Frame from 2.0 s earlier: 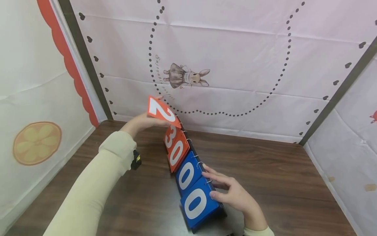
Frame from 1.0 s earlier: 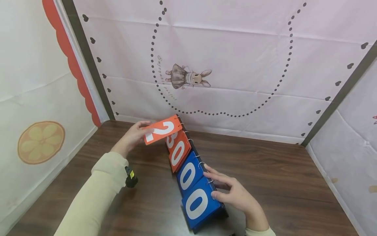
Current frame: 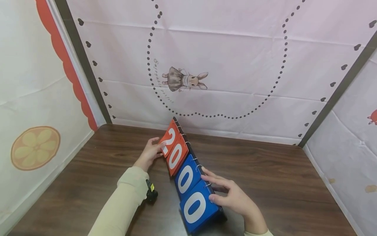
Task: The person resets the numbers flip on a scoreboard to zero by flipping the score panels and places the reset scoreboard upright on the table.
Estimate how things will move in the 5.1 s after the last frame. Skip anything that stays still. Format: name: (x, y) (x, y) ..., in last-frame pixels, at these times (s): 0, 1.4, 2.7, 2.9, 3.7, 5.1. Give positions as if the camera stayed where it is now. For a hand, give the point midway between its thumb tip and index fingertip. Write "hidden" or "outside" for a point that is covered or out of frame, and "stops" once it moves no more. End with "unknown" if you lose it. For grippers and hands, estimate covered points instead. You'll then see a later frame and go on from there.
left hand: (154, 139) (184, 133) (190, 113) (187, 108) (154, 102) (139, 115)

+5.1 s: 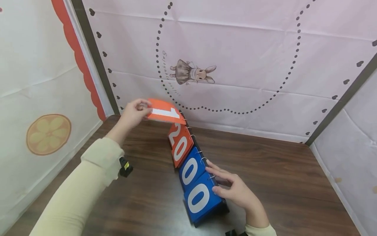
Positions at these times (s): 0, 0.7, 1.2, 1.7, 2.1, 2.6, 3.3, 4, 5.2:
left hand: (146, 107) (145, 131) (156, 138) (160, 142) (156, 122) (188, 118) (185, 125) (189, 104) (152, 111)

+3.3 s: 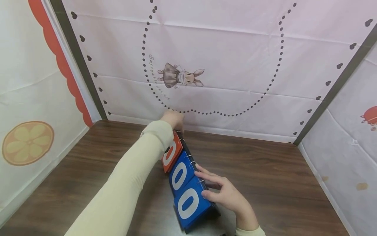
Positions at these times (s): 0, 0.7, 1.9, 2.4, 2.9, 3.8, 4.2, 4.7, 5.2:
left hand: (174, 129) (178, 107) (139, 115) (138, 132) (135, 129) (144, 137) (149, 139) (151, 139) (156, 121)

